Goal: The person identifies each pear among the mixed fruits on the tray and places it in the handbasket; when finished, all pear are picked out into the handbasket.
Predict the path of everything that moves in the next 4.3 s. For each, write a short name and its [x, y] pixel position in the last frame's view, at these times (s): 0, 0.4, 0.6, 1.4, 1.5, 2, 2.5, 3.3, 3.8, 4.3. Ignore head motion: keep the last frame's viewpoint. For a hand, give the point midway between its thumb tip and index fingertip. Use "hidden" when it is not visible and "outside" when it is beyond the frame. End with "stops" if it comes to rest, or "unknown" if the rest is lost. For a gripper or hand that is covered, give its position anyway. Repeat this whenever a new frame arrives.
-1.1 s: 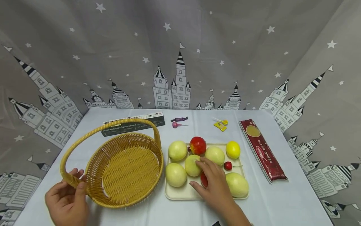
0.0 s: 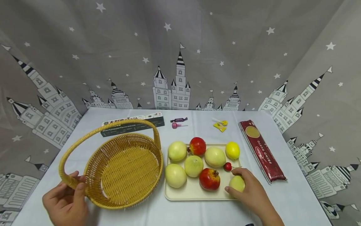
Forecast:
pale yellow-green pear: [238, 185] [237, 184] [223, 173] [124, 185] [125, 186] [127, 193] [119, 198] stops
pale yellow-green pear: [175, 176] [175, 176] [175, 176] [175, 176] [175, 176] [175, 176] [174, 176] [173, 171] [136, 169] [136, 179]
right hand: [222, 180] [220, 178] [207, 169] [108, 185] [110, 188] [111, 181] [158, 170] [158, 165] [122, 166] [121, 181]

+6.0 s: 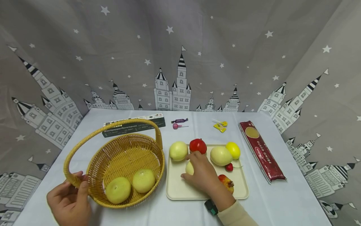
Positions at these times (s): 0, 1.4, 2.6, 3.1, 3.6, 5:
pale yellow-green pear: [192, 168] [144, 161] [144, 166] stops
pale yellow-green pear: [178, 151] [178, 151] [178, 151] [176, 150] [180, 153] [153, 161]
right hand: [177, 166] [129, 161] [166, 142] [161, 146] [167, 144] [135, 159]

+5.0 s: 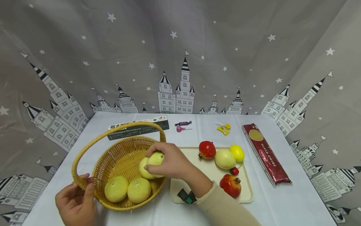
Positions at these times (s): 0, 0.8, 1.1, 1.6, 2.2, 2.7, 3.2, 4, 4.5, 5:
pale yellow-green pear: [157, 163] [119, 162] stops
pale yellow-green pear: [225, 159] [225, 159] [225, 159] [225, 159] [225, 159] [222, 161] [219, 161] [141, 156] [130, 169] [131, 170]
right hand: [140, 161] [100, 161] [103, 161] [145, 153] [217, 150] [211, 157] [206, 156] [127, 157] [115, 167] [118, 167]

